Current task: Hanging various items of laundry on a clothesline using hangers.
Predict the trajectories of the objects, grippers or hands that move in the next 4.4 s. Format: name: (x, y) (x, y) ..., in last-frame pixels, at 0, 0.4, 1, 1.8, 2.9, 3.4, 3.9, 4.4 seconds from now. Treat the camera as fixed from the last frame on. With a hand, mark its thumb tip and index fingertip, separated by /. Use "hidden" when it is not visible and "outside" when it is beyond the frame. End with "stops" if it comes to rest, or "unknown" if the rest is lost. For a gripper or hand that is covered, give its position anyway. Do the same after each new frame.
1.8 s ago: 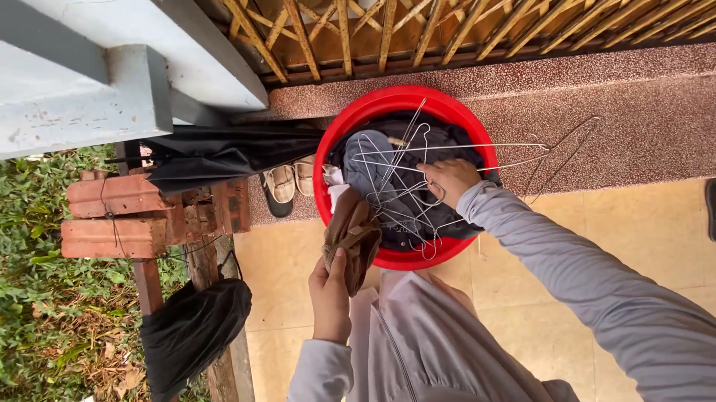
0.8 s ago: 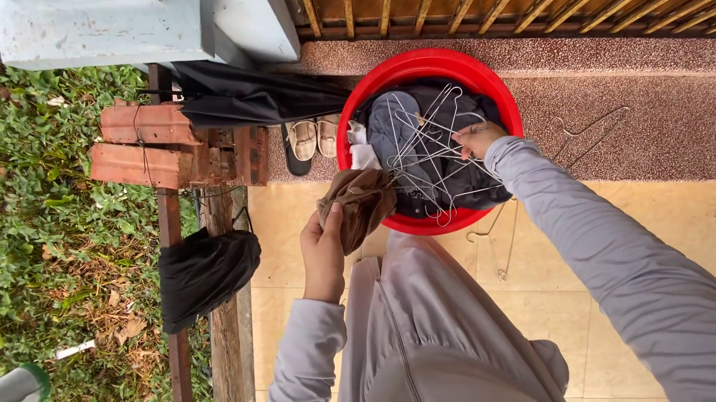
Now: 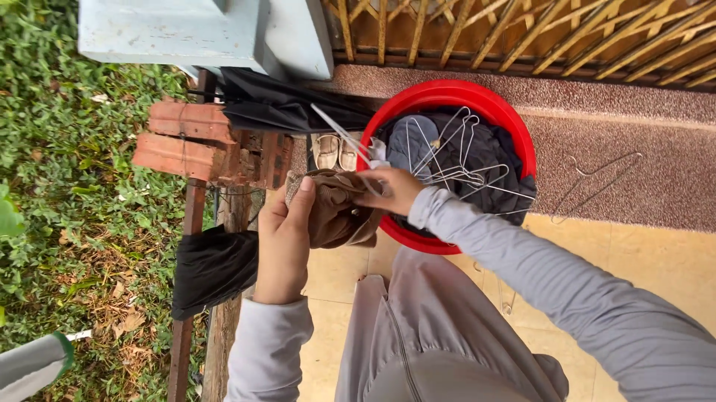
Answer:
brown T-shirt: (333, 209) (206, 197) (56, 274) outside outside outside hidden hidden
white wire hanger: (352, 147) (233, 50) hidden outside hidden hidden hidden hidden
left hand: (305, 182)/(326, 178) (60, 204)/(27, 221) outside outside unknown
right hand: (358, 203)/(354, 177) (271, 111)/(260, 104) unknown

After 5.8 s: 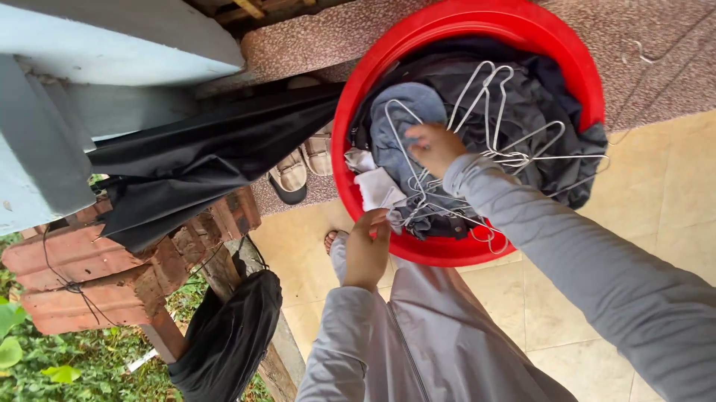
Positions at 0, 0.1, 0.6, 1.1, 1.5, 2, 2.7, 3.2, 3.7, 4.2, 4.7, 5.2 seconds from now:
blue sun hat with patterned lining: (403, 125) (403, 125) (443, 156) (441, 140) (433, 149) (345, 160) (357, 216) (356, 222) (362, 228) (361, 237) (345, 229) (165, 266)
bunch of wire hangers: (475, 162) (475, 162) (475, 162) (475, 162) (475, 162) (504, 209) (500, 186) (496, 181) (472, 179) (422, 202) stops
small white cloth: (376, 184) (376, 184) (376, 184) (381, 134) (367, 169) (386, 173) (386, 173) (386, 173) (386, 173) (386, 173) hidden hidden
left hand: (384, 222)/(383, 211) (385, 223)/(385, 211) (383, 216)/(383, 203) (430, 175)/(390, 125) (416, 163)/(414, 144) (292, 190)/(323, 162) (304, 223)/(331, 204) (306, 224)/(335, 207) (315, 226)/(344, 211) (318, 233)/(349, 219) (279, 248)/(315, 225) outside
right hand: (412, 150)/(409, 135) (425, 115)/(423, 91) (457, 125)/(458, 125) (474, 144)/(467, 145) (534, 149)/(509, 141) (418, 198)/(417, 190) (456, 197)/(456, 190) (464, 208)/(462, 197) (462, 176)/(457, 172) (476, 167)/(492, 135) (381, 207)/(351, 204) (41, 282)/(60, 251)

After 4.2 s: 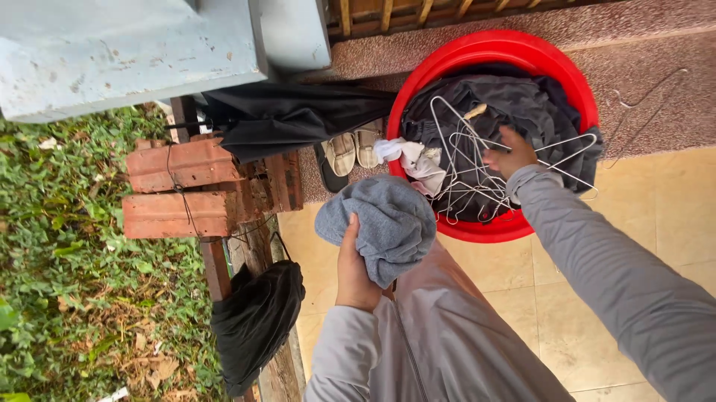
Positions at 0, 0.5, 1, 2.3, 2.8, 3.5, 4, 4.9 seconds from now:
blue sun hat with patterned lining: (378, 226) (365, 233) (85, 376) outside outside outside hidden hidden
left hand: (351, 217)/(377, 204) (334, 225)/(362, 203) outside outside outside unknown
right hand: (485, 154)/(500, 122) (423, 185)/(385, 185) (116, 254)/(110, 230) unknown

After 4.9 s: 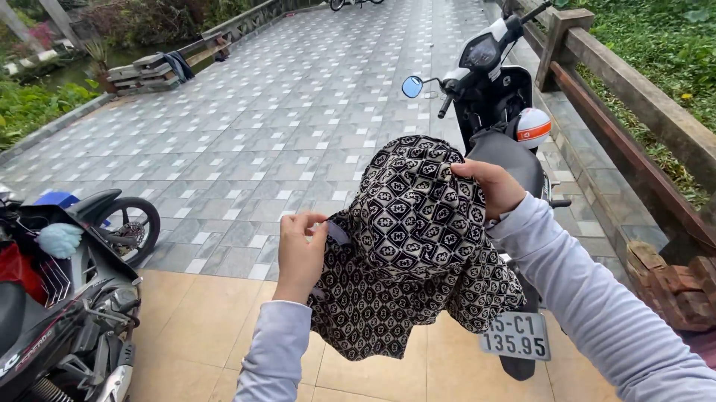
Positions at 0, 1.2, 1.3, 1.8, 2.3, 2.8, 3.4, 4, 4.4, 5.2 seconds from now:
blue sun hat with patterned lining: (412, 240) (371, 100) (379, 114) (398, 101) (417, 73) (436, 50) (492, 31) (551, 17) outside outside
left hand: (327, 224)/(324, 221) (349, 37)/(368, 32) (351, 45)/(368, 42) (377, 81)/(382, 85) (391, 22)/(394, 30) outside outside outside outside outside
right hand: (457, 167)/(427, 170) (388, 59)/(383, 51) (381, 67)/(375, 66) (393, 30)/(387, 37) (429, 18)/(433, 21) (452, 21)/(455, 18) (523, 7)/(528, 14) outside outside outside

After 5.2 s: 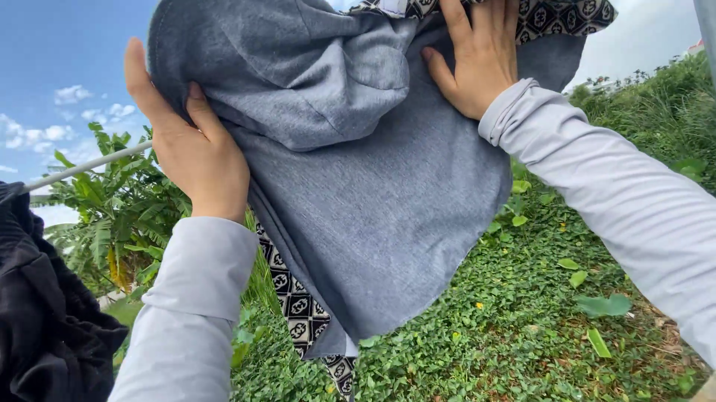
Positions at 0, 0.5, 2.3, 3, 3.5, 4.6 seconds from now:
blue sun hat with patterned lining: (352, 156) (364, 188) hidden (432, 210) hidden hidden
left hand: (196, 110)/(152, 82) (235, 110)/(152, 39) (323, 149)/(286, 108) (438, 246)/(410, 219) outside outside
right hand: (430, 58)/outside (402, 45)/outside unknown

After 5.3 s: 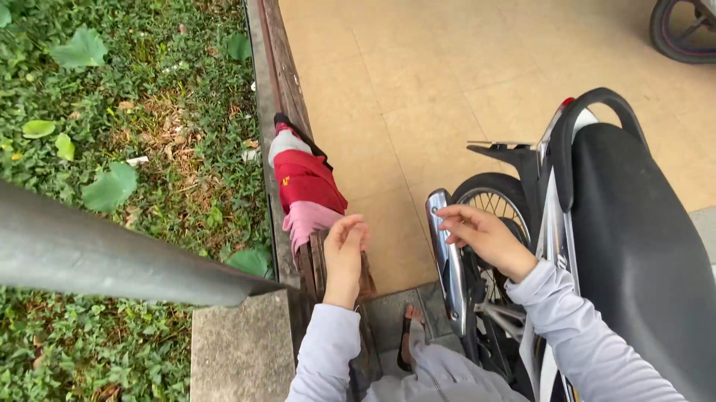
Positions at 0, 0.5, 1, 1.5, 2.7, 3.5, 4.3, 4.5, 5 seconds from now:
left hand: (358, 230)/(361, 221) (359, 185)/(363, 179) (338, 197)/(338, 191) (264, 297)/(257, 295) outside outside outside (138, 379)/(69, 375) (283, 247)/(241, 222)
right hand: (451, 229)/(441, 220) (433, 177)/(425, 173) (413, 130)/(404, 135) (273, 212)/(266, 224) outside outside outside (186, 351)/(153, 308) (336, 212)/(331, 171)

